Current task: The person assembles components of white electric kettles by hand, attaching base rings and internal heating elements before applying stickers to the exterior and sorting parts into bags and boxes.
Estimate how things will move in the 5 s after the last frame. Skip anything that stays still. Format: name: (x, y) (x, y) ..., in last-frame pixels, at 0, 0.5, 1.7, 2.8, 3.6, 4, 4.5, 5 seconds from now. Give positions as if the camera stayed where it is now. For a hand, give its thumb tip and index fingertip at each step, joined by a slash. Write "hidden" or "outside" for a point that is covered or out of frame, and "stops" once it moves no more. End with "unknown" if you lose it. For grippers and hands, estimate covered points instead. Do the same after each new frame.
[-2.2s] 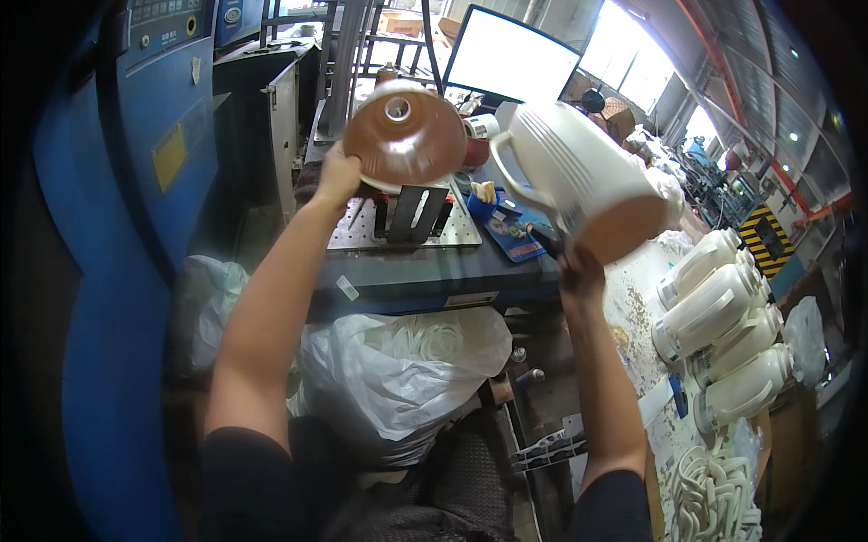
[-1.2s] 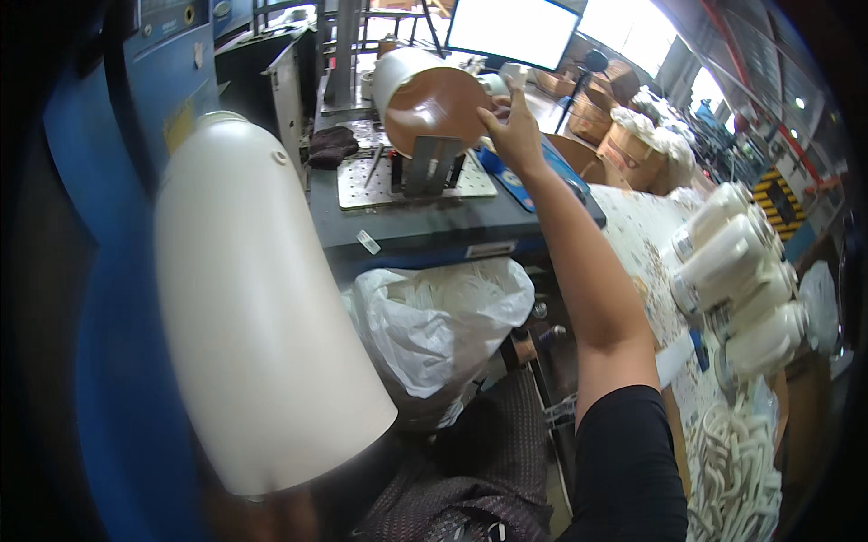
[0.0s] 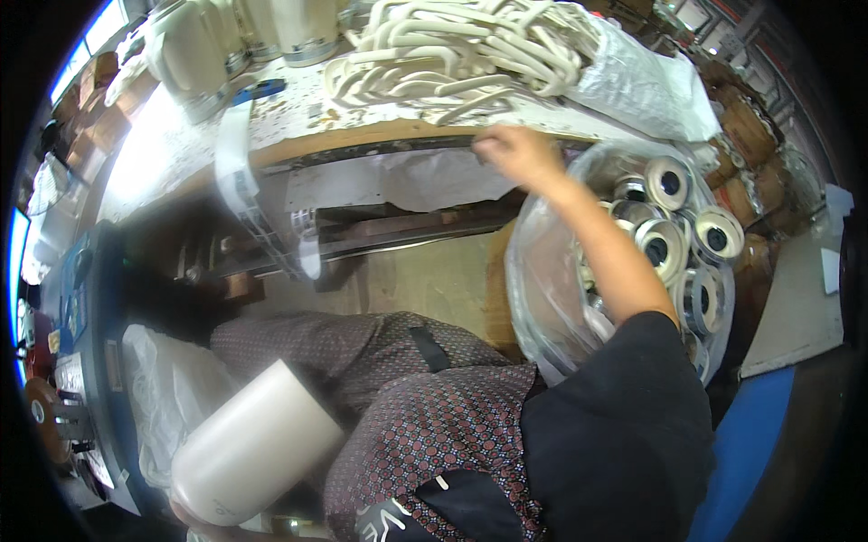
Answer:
white kettle shell: (255, 444) (259, 443) (263, 453) (230, 465) (251, 448) (216, 425) (196, 424) (227, 441)
chrome and white base ring: hidden (634, 210) (182, 367) (213, 368) (270, 329) (212, 303) (206, 286) (278, 368)
left hand: (168, 499)/(171, 477) (175, 499)/(175, 476) outside/(246, 515) outside/(233, 535) outside/(226, 535) outside/(221, 520) outside (182, 512)/(158, 495)
right hand: (499, 159)/(495, 147) (649, 180)/(648, 177) (229, 392)/(166, 331) (209, 372)/(203, 349) (202, 251)/(180, 271) (220, 312)/(216, 298) (209, 283)/(216, 305) (389, 172)/(388, 156)

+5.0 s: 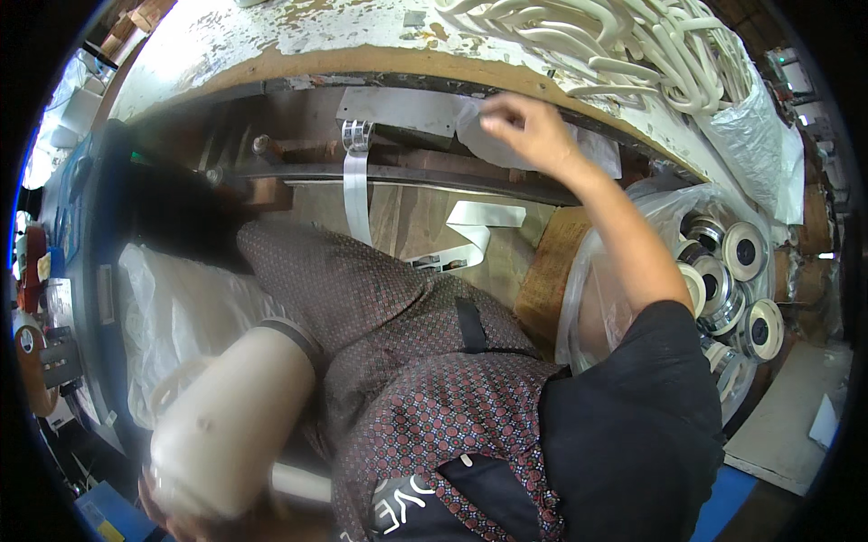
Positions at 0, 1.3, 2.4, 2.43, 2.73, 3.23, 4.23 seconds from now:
white kettle shell: (231, 423) (212, 520) (285, 403) (285, 412) (295, 413) (234, 480) outside
chrome and white base ring: (293, 337) hidden hidden hidden hidden hidden outside
white U-shaped carry handle: hidden (170, 274) (158, 398) (158, 401) (169, 394) (150, 375) hidden
left hand: (189, 511)/(161, 489) (287, 502)/(241, 512) (231, 429)/(204, 396) (234, 432)/(206, 399) (224, 418)/(215, 393) (195, 441)/(218, 424) (332, 271)/(334, 258)
right hand: (477, 124)/(478, 102) (197, 325)/(232, 350) (204, 442)/(203, 404) (215, 461)/(215, 421) (244, 478)/(251, 444) (280, 479)/(244, 476) outside

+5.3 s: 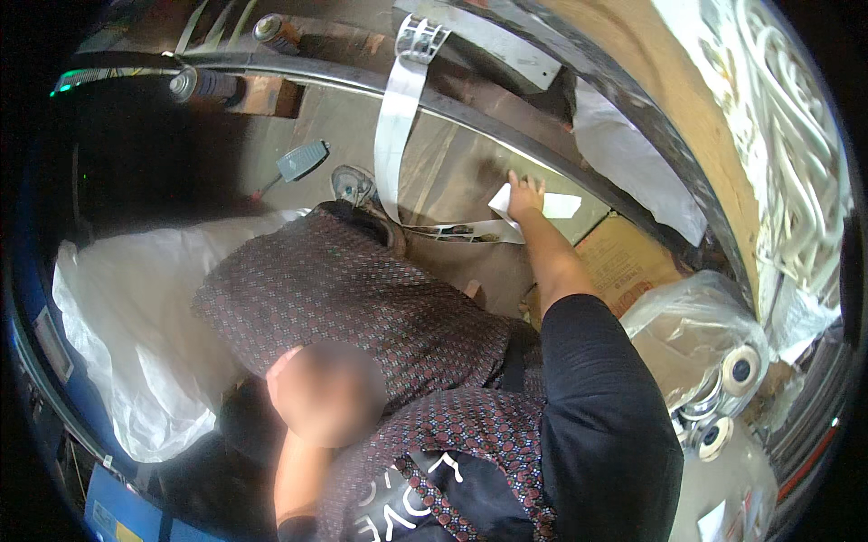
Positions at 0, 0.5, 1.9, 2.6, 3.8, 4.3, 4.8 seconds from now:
strip of stickers: (427, 228) (439, 205) (431, 136) (440, 109) (451, 103) (439, 97) hidden
left hand: (336, 371)/(341, 365) (351, 349)/(339, 331) (413, 529)/(268, 528) (358, 394)/(383, 348) (396, 297)/(379, 271) (421, 319)/(431, 254) unknown
right hand: (513, 201)/(511, 177) (491, 256)/(454, 209) outside unknown

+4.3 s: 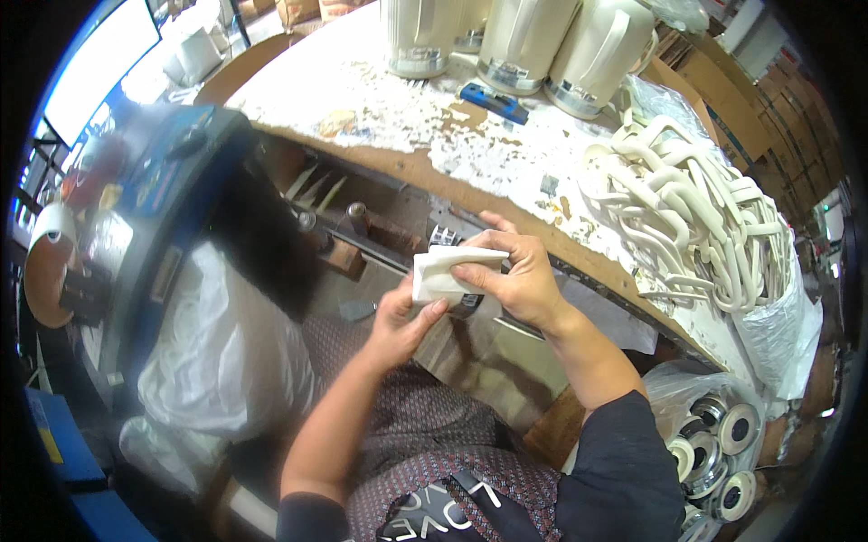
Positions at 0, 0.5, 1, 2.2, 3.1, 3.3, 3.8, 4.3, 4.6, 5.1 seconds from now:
white kettle shell: (254, 511) (254, 511) (254, 511) (254, 511) (254, 511) (254, 511) (254, 511) (279, 504) (303, 526) (169, 491)
strip of stickers: (454, 271) (475, 51) (444, 163) (458, 165) (455, 168) (415, 246) stops
blue and black utility knife: (494, 102) (492, 112) (478, 89) (477, 99) (490, 103) stops
shiny oval sticker: hidden hidden hidden hidden (520, 89) (521, 81) (437, 166) (308, 331) (320, 312) (125, 347)
left hand: (445, 308)/(450, 286) (441, 40)/(441, 42) (451, 123)/(447, 129) (456, 124)/(450, 103) (454, 114)/(454, 108) (430, 128)/(417, 116) (261, 482)/(253, 475) (256, 485)/(238, 477) (272, 505)/(270, 514) (288, 532)/(275, 541)
right hand: (457, 271)/(459, 257) (475, 111)/(504, 94) (473, 104)/(493, 86) (484, 124)/(487, 116) (532, 82)/(534, 85) (525, 79)/(527, 83) (416, 187)/(414, 178) (320, 361)/(321, 350) (322, 329)/(319, 322) (207, 452)/(189, 334)

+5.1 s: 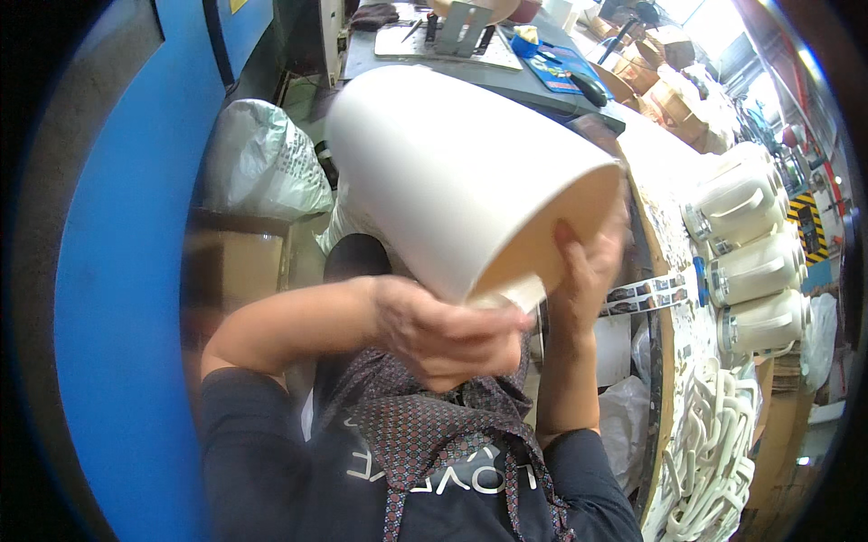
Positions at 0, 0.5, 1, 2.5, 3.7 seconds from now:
white kettle shell: (468, 183) (447, 254) (445, 259) (448, 295) (445, 248)
shiny oval sticker: (597, 135) (456, 345) (442, 347) (491, 387) hidden
left hand: (490, 330)/(478, 323) (405, 354)/(423, 303) (419, 349)/(406, 347) (370, 202)/(382, 142) (457, 280)/(437, 214)
right hand: (552, 226)/(595, 184) (476, 368)/(475, 355) (466, 345)/(468, 343) (486, 335)/(488, 305) (670, 153)/(677, 138)

